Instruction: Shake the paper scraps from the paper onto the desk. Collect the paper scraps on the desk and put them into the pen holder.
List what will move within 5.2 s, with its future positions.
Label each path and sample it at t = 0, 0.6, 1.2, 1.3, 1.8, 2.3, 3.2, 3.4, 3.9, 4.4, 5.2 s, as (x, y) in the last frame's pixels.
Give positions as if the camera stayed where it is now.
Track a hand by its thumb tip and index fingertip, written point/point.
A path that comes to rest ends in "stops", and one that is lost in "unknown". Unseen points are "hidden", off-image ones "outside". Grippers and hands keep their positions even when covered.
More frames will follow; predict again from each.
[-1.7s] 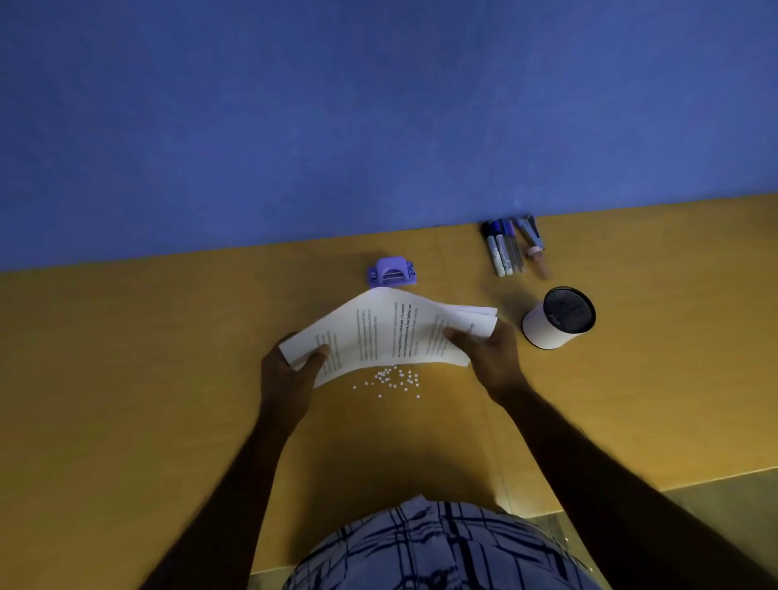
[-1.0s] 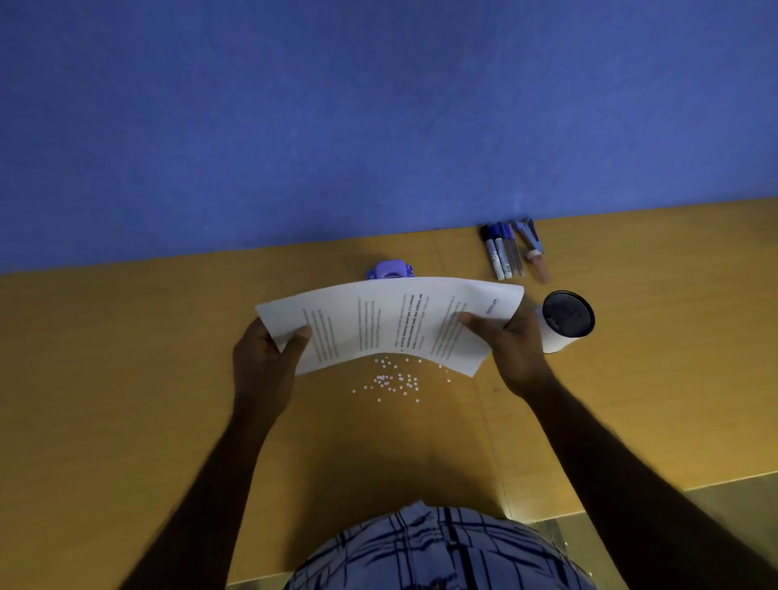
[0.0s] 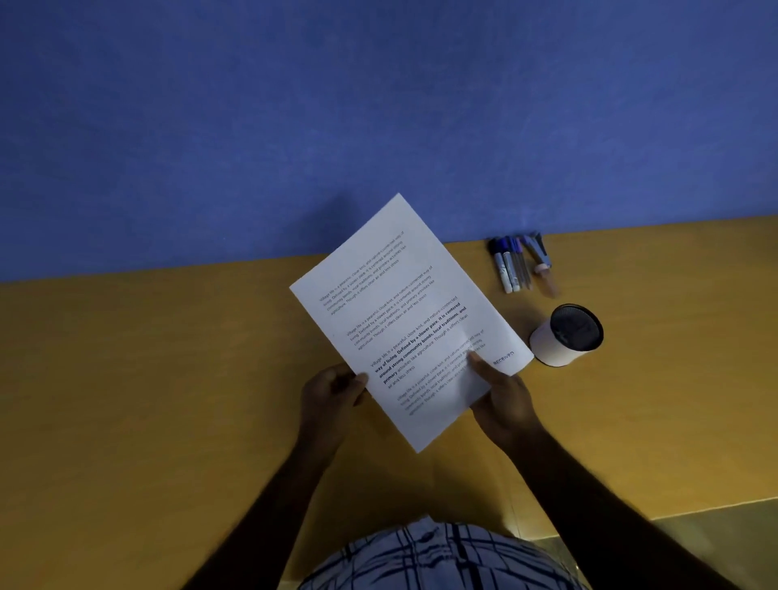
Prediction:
printed white paper sheets: (407, 322) (346, 370) (257, 401) (254, 401) (260, 397) stops
small white paper scraps: (391, 386) (391, 386) (391, 386) (391, 386) (391, 386) (391, 386) (395, 375) (394, 373) (407, 381) (410, 399) (409, 403)
left hand: (364, 376)/(366, 379) (299, 392)/(305, 379) (193, 417)/(197, 398) (191, 417)/(193, 397) (201, 420)/(207, 396) (238, 392)/(223, 372) (401, 424)/(363, 371) (402, 425)/(364, 372) (420, 433)/(385, 377) (414, 448)/(388, 396) (422, 454)/(394, 399)
right hand: (469, 357)/(470, 339) (432, 381)/(436, 371) (332, 426)/(331, 426) (327, 431)/(326, 430) (317, 424)/(332, 420) (345, 404)/(350, 405) (409, 395)/(424, 358) (408, 419)/(405, 378) (414, 358)/(413, 324) (422, 399)/(395, 366) (420, 421)/(403, 381)

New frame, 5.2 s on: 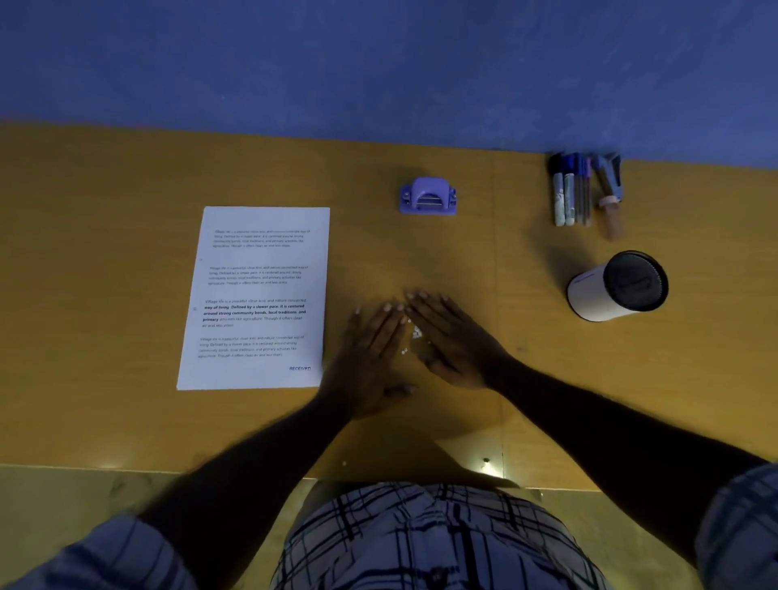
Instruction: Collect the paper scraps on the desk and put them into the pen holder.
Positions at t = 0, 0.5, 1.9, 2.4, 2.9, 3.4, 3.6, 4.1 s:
left hand: (417, 386)/(398, 324) (369, 402)/(361, 332) (401, 350)/(403, 257) (388, 321)/(390, 319) (359, 326)/(367, 280) (395, 322)/(376, 264) (407, 321)/(391, 263) (381, 286)/(366, 248)
right hand: (422, 352)/(411, 307) (422, 373)/(441, 322) (414, 383)/(446, 336) (414, 385)/(448, 352) (392, 364)/(466, 337) (434, 363)/(474, 330) (439, 347)/(480, 315) (421, 302)/(471, 268)

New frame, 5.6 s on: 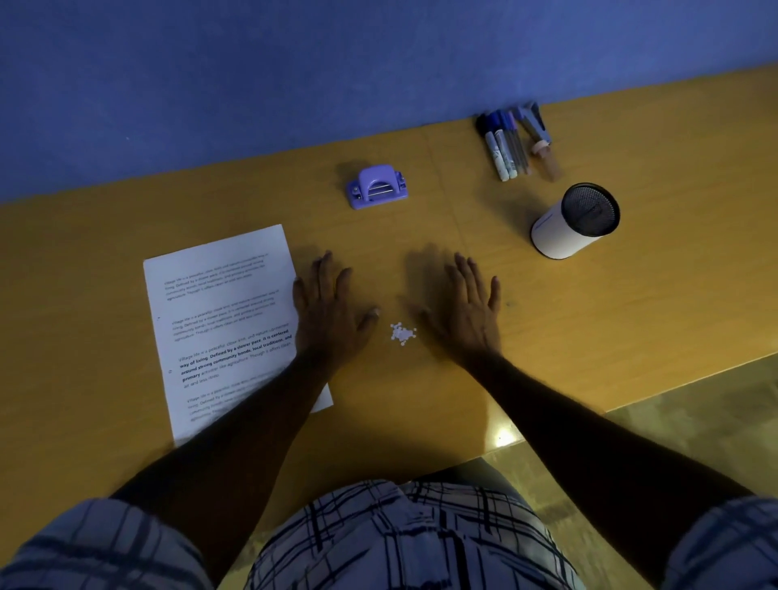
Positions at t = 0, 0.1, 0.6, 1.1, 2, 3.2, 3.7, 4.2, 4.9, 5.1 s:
small white paper scraps: (402, 333) (402, 333) (399, 335) (398, 337) (395, 338) (448, 312) (589, 216) (619, 190) (600, 207) (602, 207)
left hand: (377, 310)/(343, 270) (383, 315)/(350, 274) (359, 319)/(320, 281) (351, 328)/(314, 291) (366, 334)/(340, 299) (404, 340)/(391, 320) (478, 286)/(468, 271) (483, 291)/(481, 277) (470, 282)/(464, 273) (472, 282)/(468, 271)
right hand: (419, 306)/(450, 263) (432, 304)/(458, 264) (407, 327)/(440, 283) (405, 324)/(439, 273) (416, 370)/(395, 341) (448, 314)/(445, 302) (582, 228)/(584, 208) (624, 201)/(623, 188) (621, 190)/(611, 183) (617, 194)/(613, 179)

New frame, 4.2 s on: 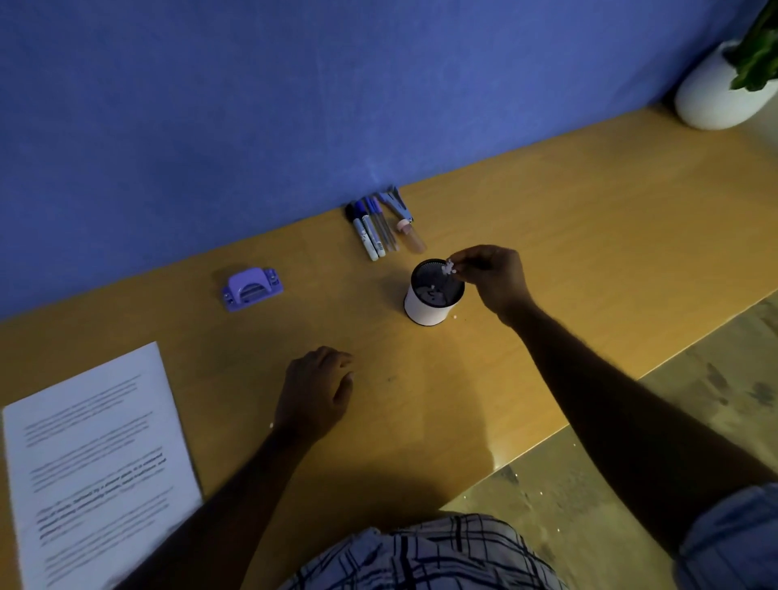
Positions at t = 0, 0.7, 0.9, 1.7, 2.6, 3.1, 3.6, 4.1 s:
small white paper scraps: (447, 268) (438, 283) (440, 282) (435, 294) stops
right hand: (458, 274)/(452, 264) (454, 265)/(444, 259) (451, 268)/(445, 256) (448, 268)/(442, 256) (455, 271)/(437, 249) (455, 269)/(444, 248) (466, 263)/(458, 249) (451, 355)/(470, 313)

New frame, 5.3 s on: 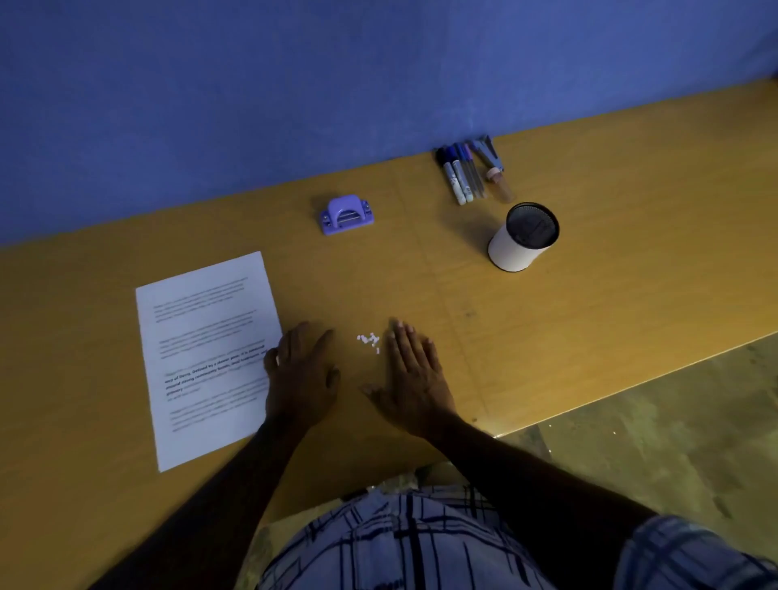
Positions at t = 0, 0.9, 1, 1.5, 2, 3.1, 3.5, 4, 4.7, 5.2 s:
small white paper scraps: (370, 341) (373, 342) (373, 343) (372, 349) (372, 348) (379, 348) (383, 347) (379, 349) (381, 348) (415, 291)
left hand: (334, 370)/(325, 333) (356, 375)/(359, 335) (350, 374)/(348, 333) (346, 370)/(338, 332) (341, 366)/(335, 346) (363, 353)/(365, 343) (368, 347)/(367, 342) (365, 344)/(364, 342) (365, 343)/(363, 341) (415, 288)/(415, 289)
right hand: (368, 384)/(393, 333) (380, 371)/(380, 329) (379, 370)/(383, 325) (380, 366)/(377, 332) (374, 357)/(372, 337) (389, 335)/(391, 338) (402, 329)/(403, 334) (384, 348)/(387, 339) (400, 340)/(399, 338) (480, 271)/(479, 275)

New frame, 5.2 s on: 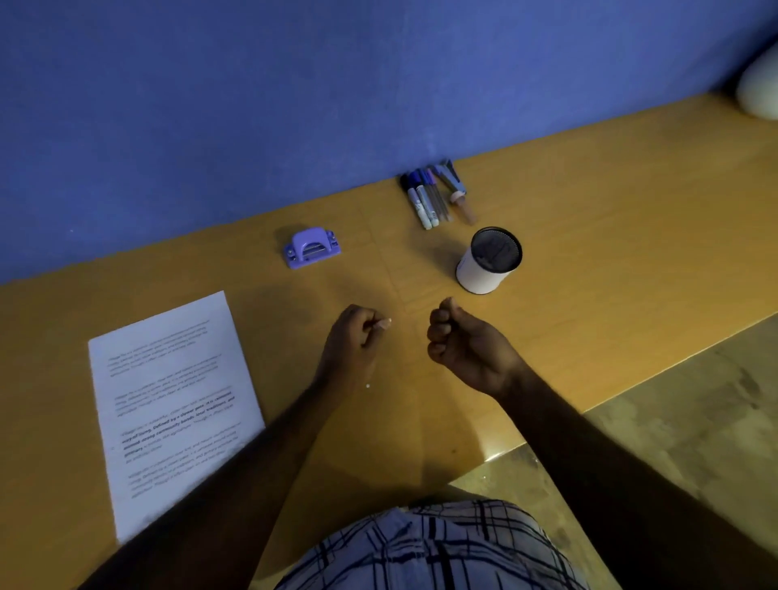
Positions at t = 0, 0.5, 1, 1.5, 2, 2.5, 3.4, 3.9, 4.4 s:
small white paper scraps: (387, 322) (497, 238) (492, 240) (363, 379) (363, 379) (363, 379) (361, 374) (383, 357) (458, 275)
left hand: (385, 322)/(385, 323) (496, 230)/(487, 235) (493, 237)/(497, 229) (467, 250)/(481, 244) (381, 327)/(388, 322) (344, 412)/(341, 372) (357, 418)/(351, 373) (365, 367)/(375, 361) (442, 276)/(455, 279)
right hand: (447, 302)/(447, 308) (526, 235)/(517, 241) (525, 239)/(513, 232) (521, 250)/(509, 241) (445, 315)/(436, 300) (403, 386)/(389, 369) (368, 404)/(366, 365) (401, 372)/(384, 358) (479, 284)/(464, 274)

